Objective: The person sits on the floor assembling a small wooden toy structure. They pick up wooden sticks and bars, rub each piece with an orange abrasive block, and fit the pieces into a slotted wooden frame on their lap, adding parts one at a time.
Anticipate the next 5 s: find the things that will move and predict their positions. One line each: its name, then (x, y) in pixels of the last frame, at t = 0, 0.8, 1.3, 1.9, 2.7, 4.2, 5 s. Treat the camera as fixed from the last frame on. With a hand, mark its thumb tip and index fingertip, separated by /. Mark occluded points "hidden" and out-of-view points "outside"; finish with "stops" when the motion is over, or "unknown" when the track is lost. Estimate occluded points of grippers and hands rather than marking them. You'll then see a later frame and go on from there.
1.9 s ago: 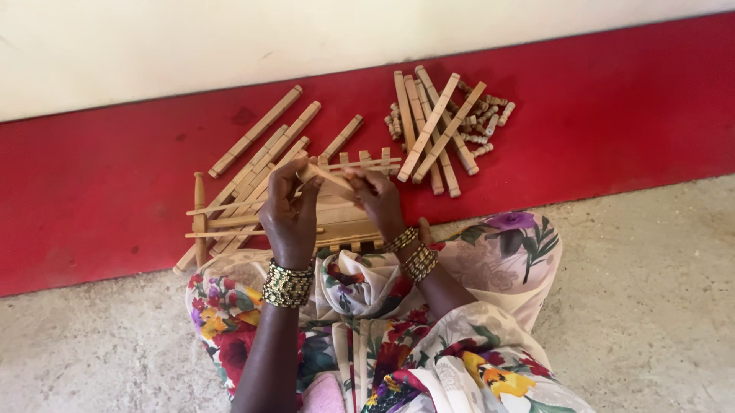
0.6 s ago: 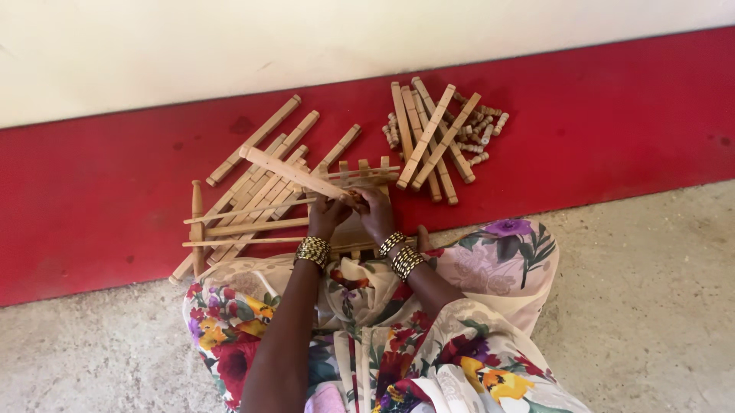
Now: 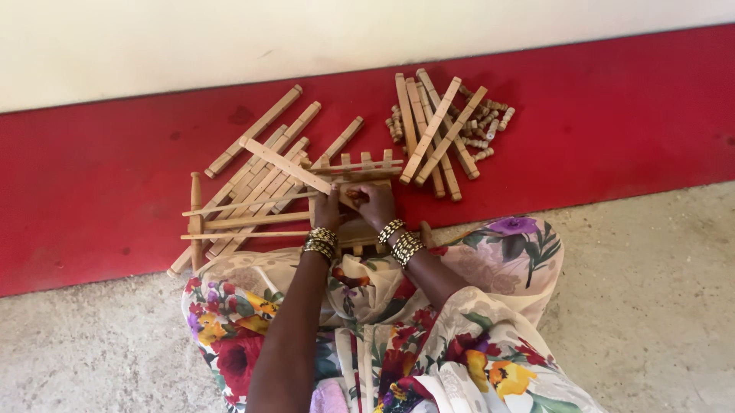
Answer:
grooved square wooden stick: (296, 170) (290, 182) (255, 158) (332, 141) (337, 164) stops
orange abrasive wad: (353, 194) (342, 201) (312, 183) (351, 189) (326, 192) hidden (325, 217)
left hand: (337, 172)/(341, 175) (317, 174)/(330, 189) (295, 173)/(296, 180) (340, 175)/(330, 159) (326, 178)/(354, 191) (306, 178)/(347, 182) (321, 178)/(350, 182)
right hand: (346, 191)/(334, 176) (326, 199)/(326, 186) (308, 177)/(303, 163) (337, 182)/(335, 167) (332, 170)/(322, 175) (325, 207)/(310, 186) (323, 241)/(309, 217)

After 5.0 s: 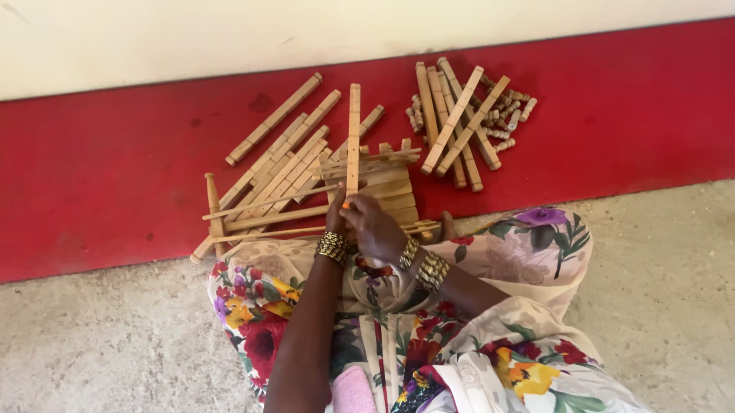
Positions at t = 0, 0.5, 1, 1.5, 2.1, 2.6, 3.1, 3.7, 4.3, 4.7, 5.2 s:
grooved square wooden stick: (354, 153) (353, 156) (353, 147) (346, 138) (402, 157) (400, 158) (395, 178) (372, 177) (364, 182) stops
orange abrasive wad: (347, 205) (348, 196) (350, 187) (352, 182) (375, 173) (394, 165) (382, 171) (367, 178) (350, 182) (338, 184) (386, 174)
left hand: (340, 167)/(369, 172) (344, 171)/(367, 186) (346, 176)/(363, 186) (346, 174)/(365, 180) (389, 194)/(368, 185) (385, 194)/(367, 181) (370, 213)/(359, 200) (335, 185)/(328, 180) (314, 183)/(312, 179) (309, 187)/(302, 169) (307, 177)/(300, 163)
right hand: (345, 229)/(331, 205) (336, 152)/(330, 145) (346, 190)/(332, 170) (347, 177)/(340, 165) (374, 153)/(370, 147) (386, 150)/(382, 144) (366, 181)/(357, 177) (370, 172)/(355, 164) (416, 149)/(414, 139) (329, 181)/(323, 165) (379, 162)/(372, 153)

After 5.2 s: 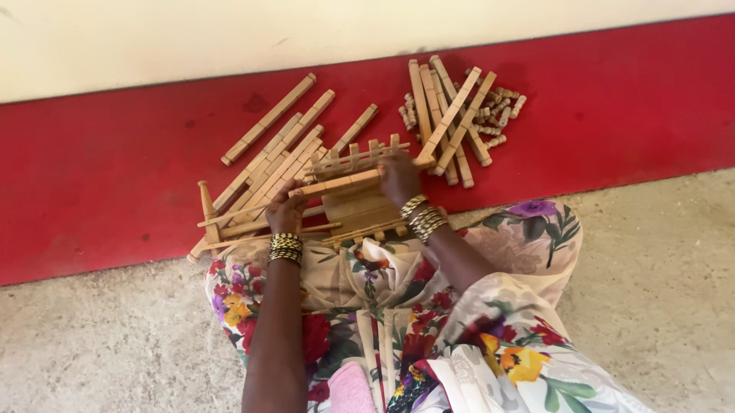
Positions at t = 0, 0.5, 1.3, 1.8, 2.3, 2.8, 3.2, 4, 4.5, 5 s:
grooved square wooden stick: (359, 179) (370, 180) (335, 168) (319, 153) (341, 150) (307, 158) (309, 149) (376, 119) (442, 119) (447, 115)
orange abrasive wad: (380, 171) (343, 181) (385, 175) (350, 164) hidden hidden hidden (381, 192) (424, 181) (435, 163)
left hand: (302, 175)/(295, 162) (322, 168)/(325, 171) (313, 148)/(304, 135) (317, 148)/(311, 128) (343, 154)/(336, 136) (342, 181)/(332, 167) (350, 187)/(341, 170) (383, 183)/(375, 162) (429, 168)/(424, 153) (427, 151)/(410, 136)
right hand: (374, 159)/(366, 151) (334, 167)/(323, 153) (375, 164)/(375, 155) (339, 159)/(336, 147) (345, 145)/(341, 126) (331, 193)/(326, 168) (339, 202)/(329, 175) (363, 189)/(364, 176) (407, 175)/(404, 170) (417, 158)/(413, 160)

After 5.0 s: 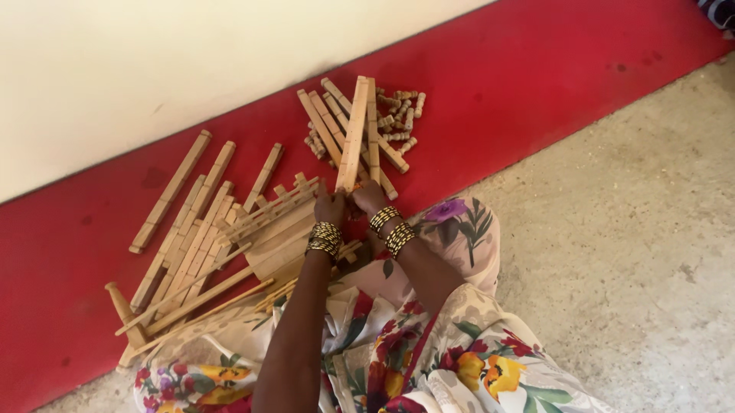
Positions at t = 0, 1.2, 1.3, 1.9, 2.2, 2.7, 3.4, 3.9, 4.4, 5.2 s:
grooved square wooden stick: (355, 134) (339, 124) (344, 120) stops
orange abrasive wad: (358, 185) (378, 160) (376, 161) (370, 157) (351, 175) (297, 230) (289, 243) (253, 243) (256, 242) (260, 241)
left hand: (348, 175)/(328, 163) (373, 161)/(348, 135) (372, 157)/(348, 131) (365, 155)/(344, 127) (350, 171)/(341, 141) (295, 212)/(290, 197) (232, 241)/(222, 232) (232, 242)/(231, 244) (243, 240)/(236, 242) (259, 229)/(246, 225)
right hand: (339, 184)/(336, 187) (370, 160)/(367, 142) (370, 157)/(366, 138) (361, 144)/(357, 114) (337, 162)/(328, 138) (271, 236)/(248, 204) (280, 245)/(262, 227) (232, 247)/(224, 228) (227, 243)/(222, 224) (246, 244)/(240, 215)

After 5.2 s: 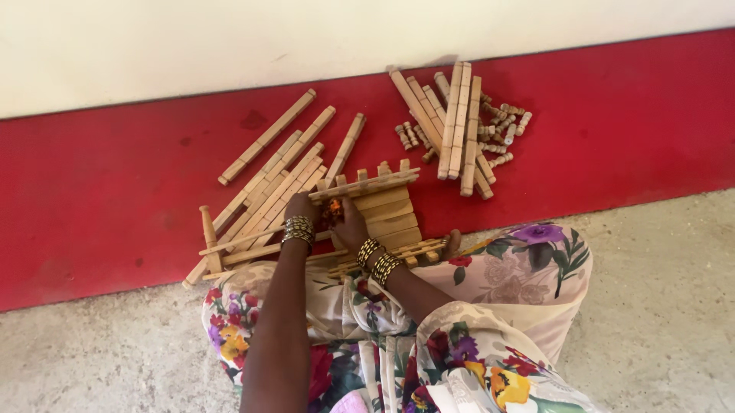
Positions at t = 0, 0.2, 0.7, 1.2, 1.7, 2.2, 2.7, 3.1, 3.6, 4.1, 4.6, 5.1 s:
orange abrasive wad: (334, 208) (336, 207) (326, 209) (317, 207) (355, 191) (385, 205) (374, 165) hidden hidden hidden (383, 175) hidden
grooved square wooden stick: (336, 166) (335, 166) (313, 167) (310, 163) (373, 108) (359, 179) (356, 169) (360, 175) (347, 173) (372, 203) (365, 207) (357, 198)
left hand: (328, 197)/(317, 189) (326, 199)/(311, 190) (303, 186)/(299, 184) (304, 190)/(299, 183) (342, 185)/(331, 164) (360, 158)/(354, 144) (351, 164)/(349, 140) (358, 172)/(357, 146) (336, 167)/(338, 140) (342, 182)/(339, 159) (347, 174)/(337, 138) (339, 171)/(350, 157)
right hand: (321, 206)/(324, 178) (320, 201)/(325, 180) (312, 205)/(316, 184) (294, 206)/(289, 194) (341, 186)/(340, 174) (375, 191)/(370, 172) (392, 162)/(367, 150) (383, 137)/(370, 130) (367, 181)/(351, 161) (357, 191)/(352, 170) (399, 153)/(386, 142) (373, 183)/(354, 184)

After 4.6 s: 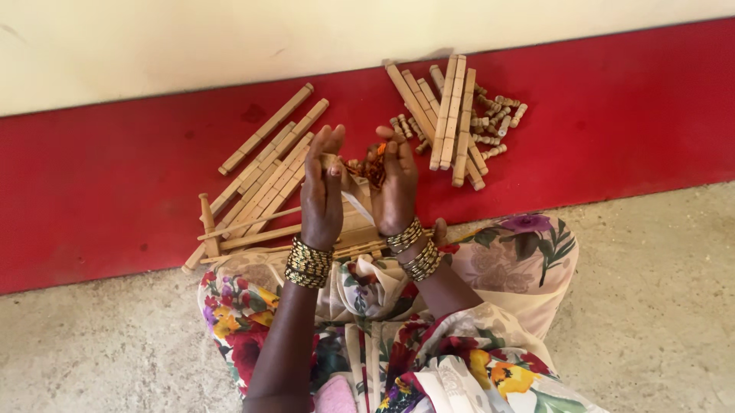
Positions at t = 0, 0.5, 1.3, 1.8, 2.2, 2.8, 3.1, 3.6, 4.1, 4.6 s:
orange abrasive wad: (372, 164) hidden hidden hidden hidden hidden hidden hidden hidden (330, 140)
grooved square wooden stick: (353, 194) (345, 185) (350, 183) (357, 170) (353, 168) (350, 167) (339, 175) (340, 171) (342, 167) (322, 161)
left hand: (335, 161)/(326, 127) (327, 158)/(338, 145) (329, 165)/(348, 141) (360, 175)/(348, 155) (351, 171)/(346, 150) (354, 171)/(342, 147) (338, 178)/(327, 151) (342, 175)/(337, 158) (341, 173)/(333, 154) (323, 169)/(312, 145)
right hand: (386, 142)/(375, 132) (364, 172)/(346, 173) (370, 177)/(351, 178) (374, 169)/(361, 162) (376, 159)/(351, 159) (370, 167)/(350, 170) (357, 173)/(342, 178) (328, 163)/(326, 137) (355, 145)/(334, 151) (340, 175)/(325, 153)

